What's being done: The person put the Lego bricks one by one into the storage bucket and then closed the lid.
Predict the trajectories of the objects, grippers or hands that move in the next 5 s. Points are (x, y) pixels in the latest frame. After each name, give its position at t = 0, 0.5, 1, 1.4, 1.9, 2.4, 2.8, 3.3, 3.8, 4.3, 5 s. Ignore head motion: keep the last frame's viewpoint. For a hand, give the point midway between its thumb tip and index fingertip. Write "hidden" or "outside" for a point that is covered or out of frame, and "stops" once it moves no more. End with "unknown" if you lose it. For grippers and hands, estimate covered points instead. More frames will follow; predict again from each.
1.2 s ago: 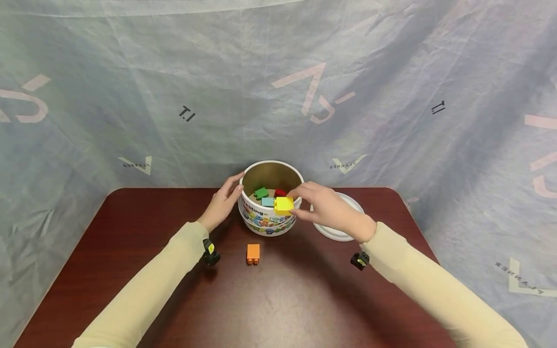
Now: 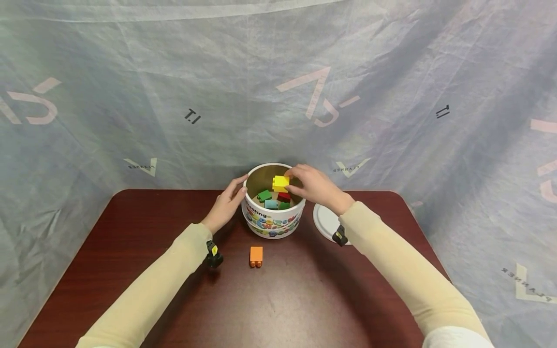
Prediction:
yellow Lego brick: (280, 183) (278, 185) (278, 207) stops
right hand: (286, 183) (282, 184) (286, 187) (288, 192) (288, 204) (284, 216) (280, 227) (269, 247) (262, 252) (260, 257) (259, 256)

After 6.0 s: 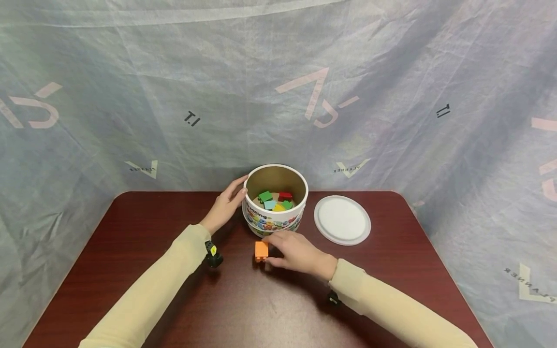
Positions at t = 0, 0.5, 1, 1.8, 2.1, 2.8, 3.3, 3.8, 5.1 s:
orange Lego brick: (261, 251) (271, 228) (277, 202) (277, 184) (274, 181) (256, 201) stops
right hand: (264, 252) (274, 230) (281, 204) (279, 184) (277, 182) (279, 183) (295, 185) (322, 197) (346, 215)

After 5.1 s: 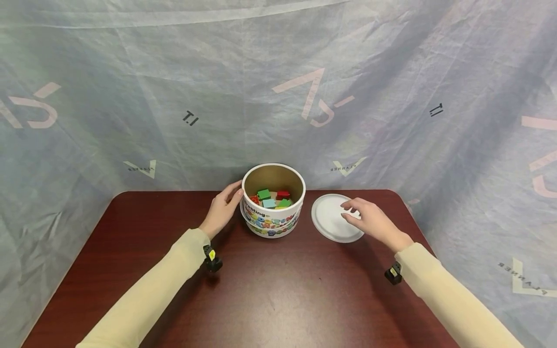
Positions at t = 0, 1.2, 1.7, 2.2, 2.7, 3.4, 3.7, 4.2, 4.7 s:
left hand: (243, 186) (239, 205) (250, 219) (261, 228) (286, 239) (313, 233) (315, 226) (315, 222) (315, 218)
right hand: (343, 213) (354, 220) (359, 223) (362, 223) (364, 223) (368, 222) stops

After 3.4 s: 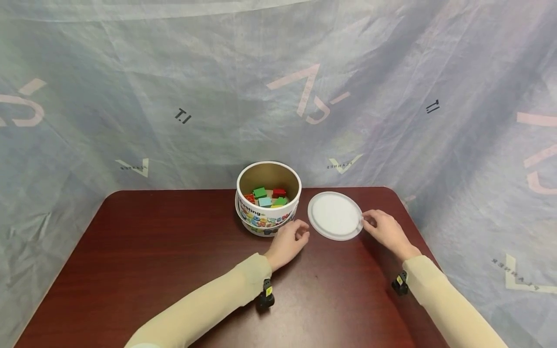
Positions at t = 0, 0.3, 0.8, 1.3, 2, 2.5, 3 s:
white round bucket lid: (336, 216) (336, 216) (336, 216) (337, 215) (342, 224) (344, 226) (351, 220)
left hand: (309, 231) (312, 224) (312, 220) (311, 216) (315, 220) (317, 226) (323, 224)
right hand: (364, 220) (366, 218) (366, 218) (365, 217) (370, 219) (372, 221) (381, 213)

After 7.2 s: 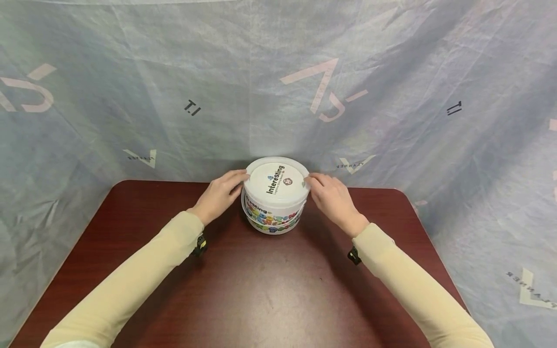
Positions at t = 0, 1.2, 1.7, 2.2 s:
left hand: (246, 182) (257, 180) stops

